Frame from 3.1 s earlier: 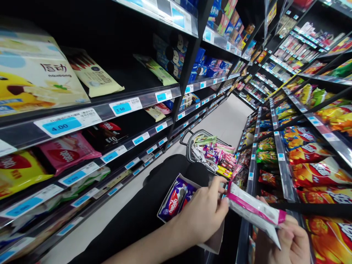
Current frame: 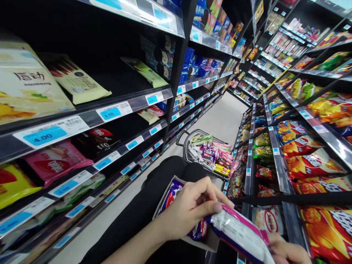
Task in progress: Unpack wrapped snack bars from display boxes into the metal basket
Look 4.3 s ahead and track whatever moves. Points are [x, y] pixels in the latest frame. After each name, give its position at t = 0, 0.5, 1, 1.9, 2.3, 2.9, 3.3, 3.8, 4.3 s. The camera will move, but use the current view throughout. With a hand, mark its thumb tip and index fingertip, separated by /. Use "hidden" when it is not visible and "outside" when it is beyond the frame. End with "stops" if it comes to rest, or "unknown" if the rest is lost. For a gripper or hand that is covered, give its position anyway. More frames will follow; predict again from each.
purple Nabati snack bar: [241, 235] outside [208, 227] [244, 256] [260, 241] [227, 238] [244, 247] [237, 237] [225, 222]
left hand: [227, 207]/[215, 209] [192, 248]/[200, 244] [209, 194]/[199, 213] [242, 254]/[232, 247] [252, 217]/[240, 219] [236, 220]/[230, 222] [254, 222]/[227, 225] [247, 223]/[244, 221] [233, 207]/[229, 203]

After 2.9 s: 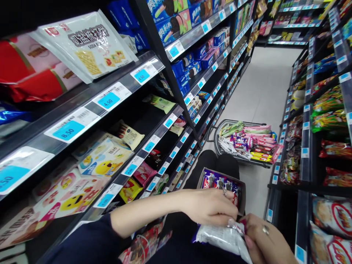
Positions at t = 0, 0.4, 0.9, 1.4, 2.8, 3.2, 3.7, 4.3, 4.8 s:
purple Nabati snack bar: [221, 238] [225, 249] [231, 238] [229, 223] [252, 143] hidden hidden hidden hidden
purple Nabati snack bar: hidden hidden hidden hidden hidden [225, 189] [229, 189] [222, 215] [220, 206]
left hand: [233, 225]/[224, 228] [238, 234]/[218, 231] [235, 232]/[240, 227] [232, 214]/[236, 207] [223, 195]/[226, 183] [228, 197]/[229, 186] [225, 202]/[228, 177] [210, 220]/[228, 196] [218, 215]/[219, 197]
right hand: [249, 234]/[243, 244] [255, 238]/[253, 250] [247, 220]/[254, 238] [240, 208]/[241, 206] [256, 142]/[258, 143] [245, 150]/[245, 151] [257, 181]/[259, 181] [242, 203]/[241, 192] [236, 222]/[233, 207]

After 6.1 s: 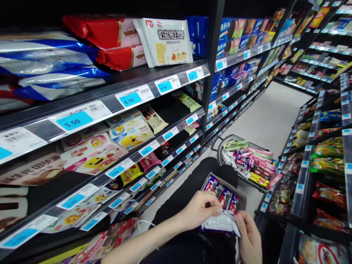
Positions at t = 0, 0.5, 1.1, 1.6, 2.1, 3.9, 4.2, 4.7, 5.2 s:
purple Nabati snack bar: [221, 222] [224, 230] [229, 238] [224, 236] [225, 227] [227, 201] [235, 188] [254, 157] [249, 158]
left hand: [226, 211]/[220, 217] [230, 217]/[223, 222] [214, 234]/[227, 225] [209, 229]/[214, 226] [213, 235]/[216, 216] [213, 190]/[208, 190] [223, 178]/[221, 192] [217, 189]/[219, 185] [212, 190]/[217, 184]
right hand: [238, 217]/[234, 225] [240, 219]/[237, 231] [246, 227]/[251, 232] [240, 227]/[245, 234] [242, 222]/[247, 233] [241, 215]/[237, 222] [256, 195]/[252, 203] [256, 153]/[257, 153] [247, 161]/[247, 162]

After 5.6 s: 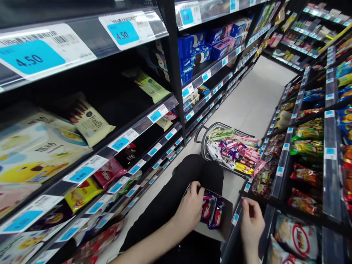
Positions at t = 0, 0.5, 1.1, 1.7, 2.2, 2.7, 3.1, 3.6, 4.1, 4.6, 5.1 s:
purple Nabati snack bar: [198, 199] [201, 216] [205, 243] [208, 246] [202, 232] [194, 254] [192, 260] outside outside outside outside
left hand: [194, 204]/[203, 192] [196, 223]/[199, 228] outside/[209, 239] outside/[214, 232] [196, 229]/[190, 208] [185, 263]/[186, 239] [185, 254]/[190, 249] [179, 260]/[184, 256] outside [195, 258]/outside [194, 263]/[188, 263]
right hand: [244, 197]/[241, 199] [219, 218]/[215, 205] [208, 251]/[212, 226] [217, 247]/[222, 224] [200, 259]/[213, 226] outside/[205, 253] outside/[206, 258] outside outside [219, 260]/outside outside

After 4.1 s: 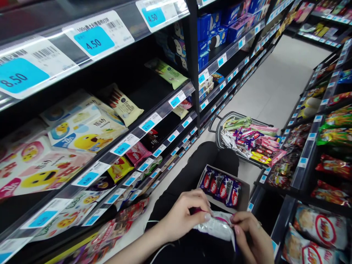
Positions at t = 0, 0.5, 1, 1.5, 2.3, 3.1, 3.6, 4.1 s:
purple Nabati snack bar: [216, 226] [217, 225] [220, 227] [223, 233] [221, 246] [222, 201] [238, 168] [239, 141]
left hand: [215, 217]/[208, 225] [216, 212]/[208, 220] [216, 216]/[210, 217] [227, 217]/[217, 222] [205, 225]/[208, 233] [207, 185]/[203, 200] [217, 178]/[214, 182] [222, 195]/[229, 182]
right hand: [237, 226]/[237, 237] [238, 219]/[237, 233] [244, 226]/[242, 239] [244, 232]/[243, 246] [247, 227]/[246, 242] [240, 209]/[236, 214] [252, 169]/[248, 177] [231, 137]/[233, 136]

